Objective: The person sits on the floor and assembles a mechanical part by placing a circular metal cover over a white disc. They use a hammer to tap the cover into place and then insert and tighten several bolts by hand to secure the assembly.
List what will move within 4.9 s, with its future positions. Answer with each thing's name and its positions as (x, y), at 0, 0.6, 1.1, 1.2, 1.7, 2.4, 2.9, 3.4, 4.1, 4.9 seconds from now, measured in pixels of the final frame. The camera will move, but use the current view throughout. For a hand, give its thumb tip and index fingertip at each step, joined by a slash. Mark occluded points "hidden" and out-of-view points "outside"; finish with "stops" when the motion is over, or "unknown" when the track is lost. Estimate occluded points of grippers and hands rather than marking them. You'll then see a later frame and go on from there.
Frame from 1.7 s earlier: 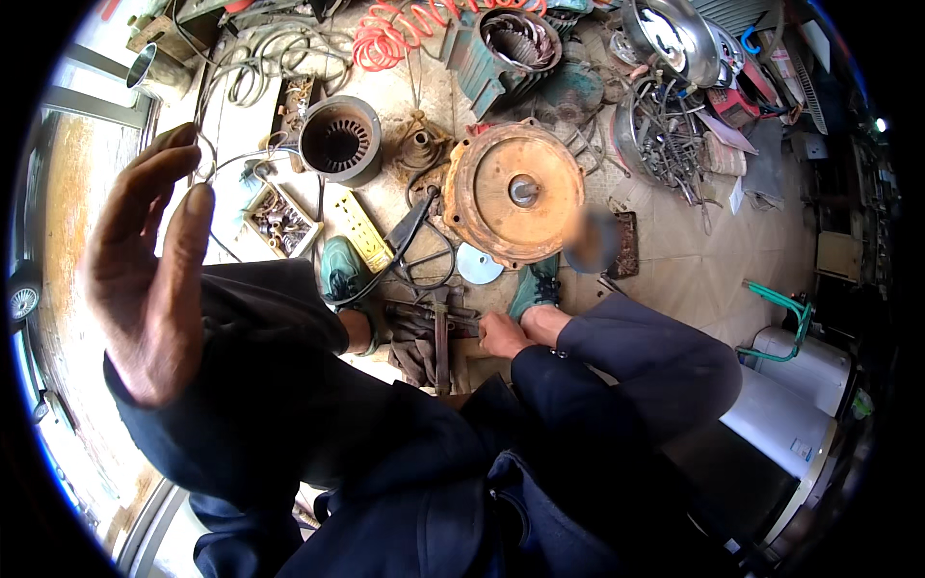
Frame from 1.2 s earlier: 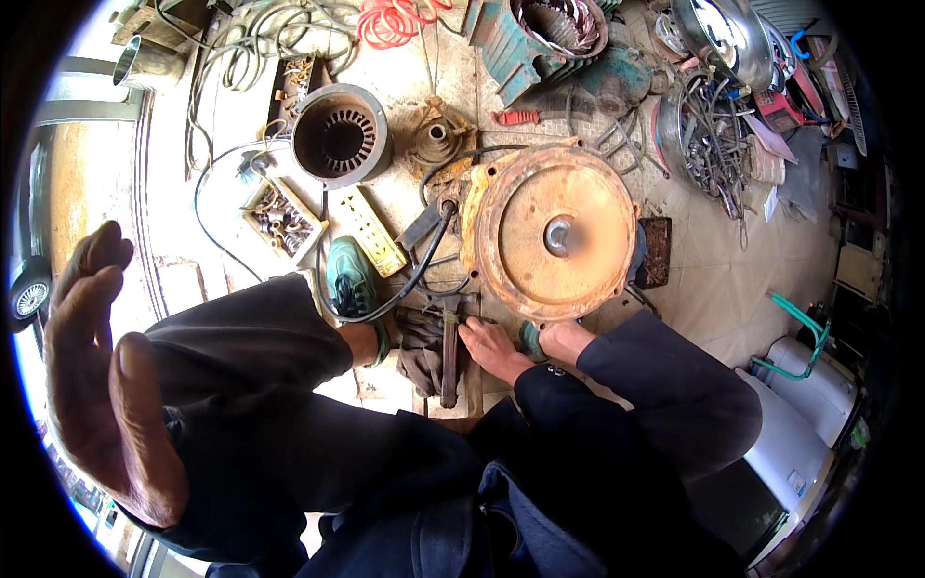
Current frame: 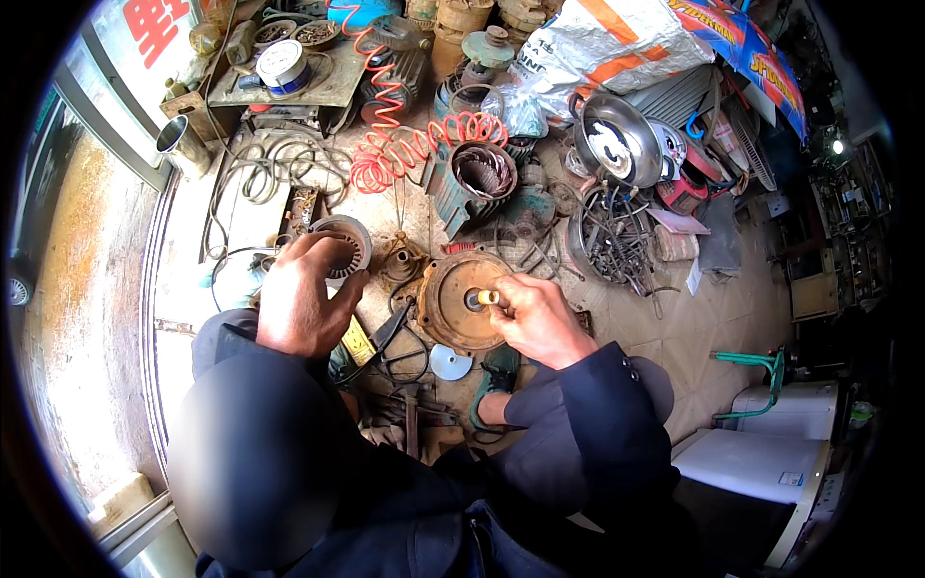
white disc with center hole: (451, 361) (451, 361) (451, 361) (451, 361) (451, 361) hidden hidden (584, 257) (480, 302) (472, 306)
left hand: (355, 279)/(348, 252) (354, 280)/(348, 250) (351, 280)/(345, 250) (354, 280)/(345, 252) (336, 279)/(329, 251) (312, 298)/(309, 266) (321, 306)/(317, 271) (325, 310)/(322, 273) (446, 302)/(442, 286) (442, 318)/(433, 279)
right hand: (495, 311)/(498, 297) (490, 315)/(489, 298) (488, 309)/(493, 299) (489, 308)/(491, 298) (538, 291)/(545, 283) (459, 398)/(466, 392) (477, 384)/(484, 378) (606, 284)/(611, 286) (517, 301)/(511, 289) (484, 342)/(503, 268)

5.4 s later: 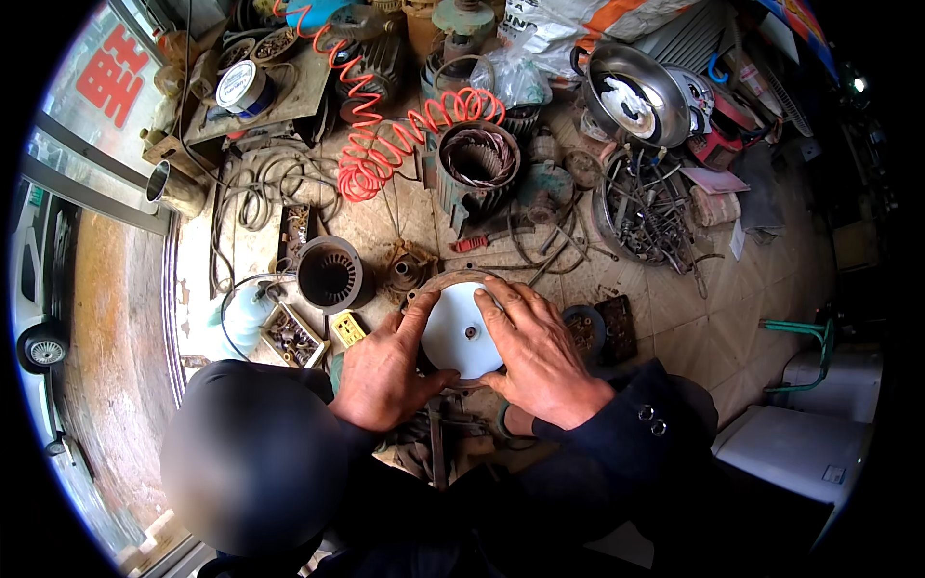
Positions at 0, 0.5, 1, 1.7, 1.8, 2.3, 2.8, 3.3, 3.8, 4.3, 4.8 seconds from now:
left hand: (444, 380)/(428, 295) (453, 381)/(443, 285) (453, 382)/(441, 289) (455, 385)/(445, 279) (456, 384)/(446, 277) (454, 379)/(449, 280) (455, 382)/(450, 284) (455, 378)/(451, 282) (454, 379)/(453, 281) (446, 377)/(458, 274) (441, 376)/(453, 273)
right hand: (487, 372)/(483, 293) (494, 366)/(481, 295) (496, 365)/(479, 295) (485, 367)/(481, 299) (484, 358)/(486, 309) (476, 345)/(476, 332) (491, 371)/(478, 292) (486, 369)/(478, 297) (479, 371)/(480, 292) (480, 369)/(486, 287) (475, 373)/(479, 293)

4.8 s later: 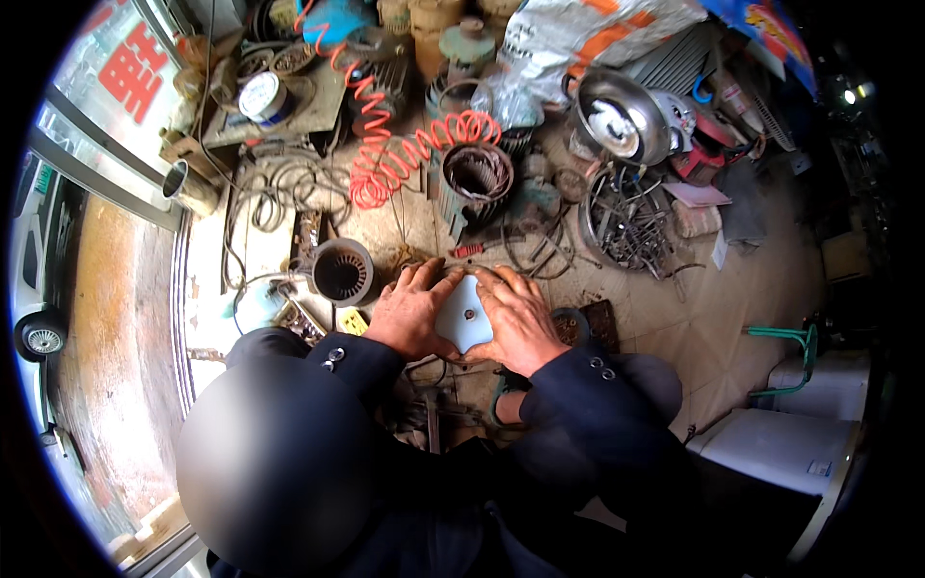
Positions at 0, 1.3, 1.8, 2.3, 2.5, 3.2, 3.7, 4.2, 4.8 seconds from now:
claw hammer: (431, 415) (475, 390) (541, 317) (525, 316) (532, 312) (513, 314) (502, 312) (499, 312) (507, 310)
right hand: (475, 353)/(480, 284) (480, 409)/(487, 407) (524, 355)/(536, 338) (510, 350)/(520, 333) (515, 345)/(526, 335) (506, 344)/(522, 340) (495, 343)/(512, 341) (495, 341)/(510, 340) (503, 338)/(519, 341)

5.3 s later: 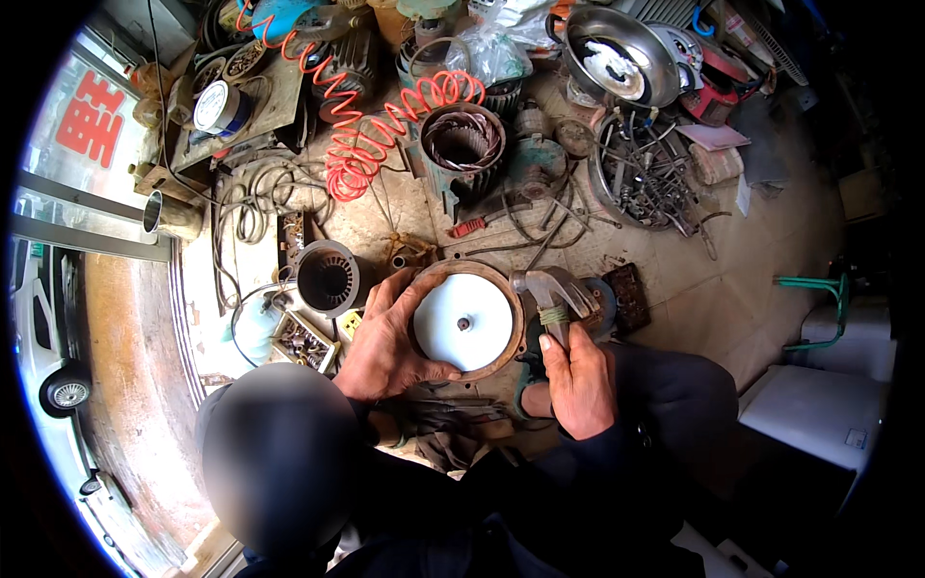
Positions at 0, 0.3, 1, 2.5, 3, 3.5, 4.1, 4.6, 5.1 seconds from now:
claw hammer: (555, 306) (547, 308) (489, 381) (484, 406) stops
left hand: (450, 379)/(442, 276) (459, 383)/(444, 278) (457, 369)/(445, 268) stops
right hand: (547, 337)/(556, 344) (538, 338)/(551, 344) (489, 386)/(501, 382) (468, 325)/(485, 317) (524, 305)/(537, 294) (465, 331)/(480, 325) (472, 327)/(493, 317) (498, 315)/(507, 300) (470, 328)/(478, 320)

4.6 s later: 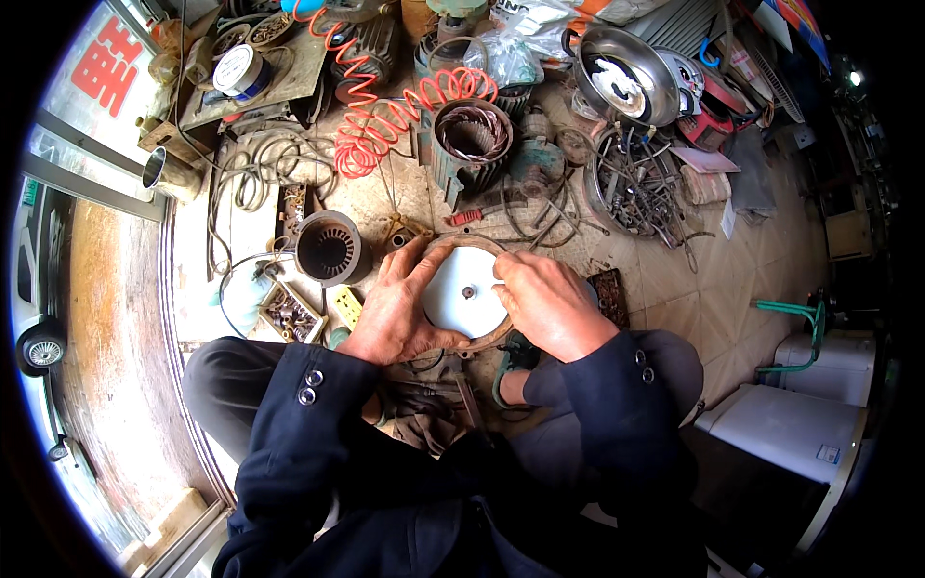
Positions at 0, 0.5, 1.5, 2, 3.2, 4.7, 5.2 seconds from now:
blue round dish of rusty bolts: (569, 306) (569, 306) (569, 306) hidden (562, 313) (427, 391) (426, 375)
left hand: (458, 344)/(448, 242) (457, 343)/(447, 242) (451, 343)/(454, 241) (447, 341)/(456, 240) (444, 365)/(435, 246) (333, 364)/(387, 346) (326, 368)/(391, 342)
right hand: (499, 288)/(508, 275) (471, 298)/(480, 292) (550, 244)/(566, 248) (579, 272)/(586, 265) (570, 328)/(567, 328) (469, 411)/(493, 389) (475, 407)/(485, 392)

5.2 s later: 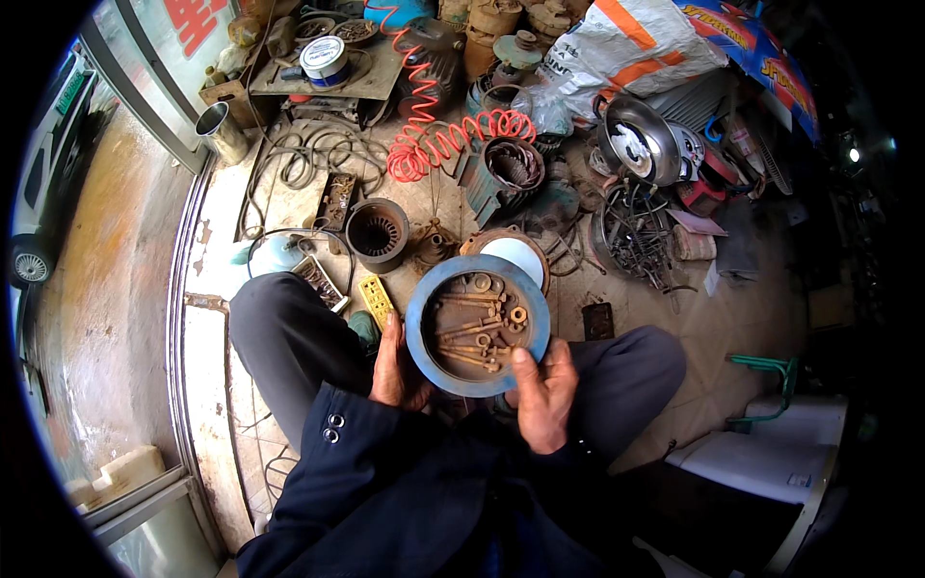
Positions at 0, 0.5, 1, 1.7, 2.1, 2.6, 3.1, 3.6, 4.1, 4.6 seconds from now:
blue round dish of rusty bolts: (477, 325) (472, 327) (476, 330) (476, 331) (481, 334) (478, 332) (482, 333) (485, 332) (496, 337) (520, 366)
left hand: (386, 311)/(441, 303) (397, 312)/(438, 304) (398, 312)/(444, 306) stops
right hand: (519, 350)/(523, 344) (525, 359)/(540, 334) (521, 359)/(522, 334) (511, 369)/(505, 350) (513, 352)/(514, 321) (520, 350)/(520, 322) (545, 345)/(542, 332) (529, 355)/(536, 341) (528, 357)/(535, 339) (546, 382)/(548, 371)

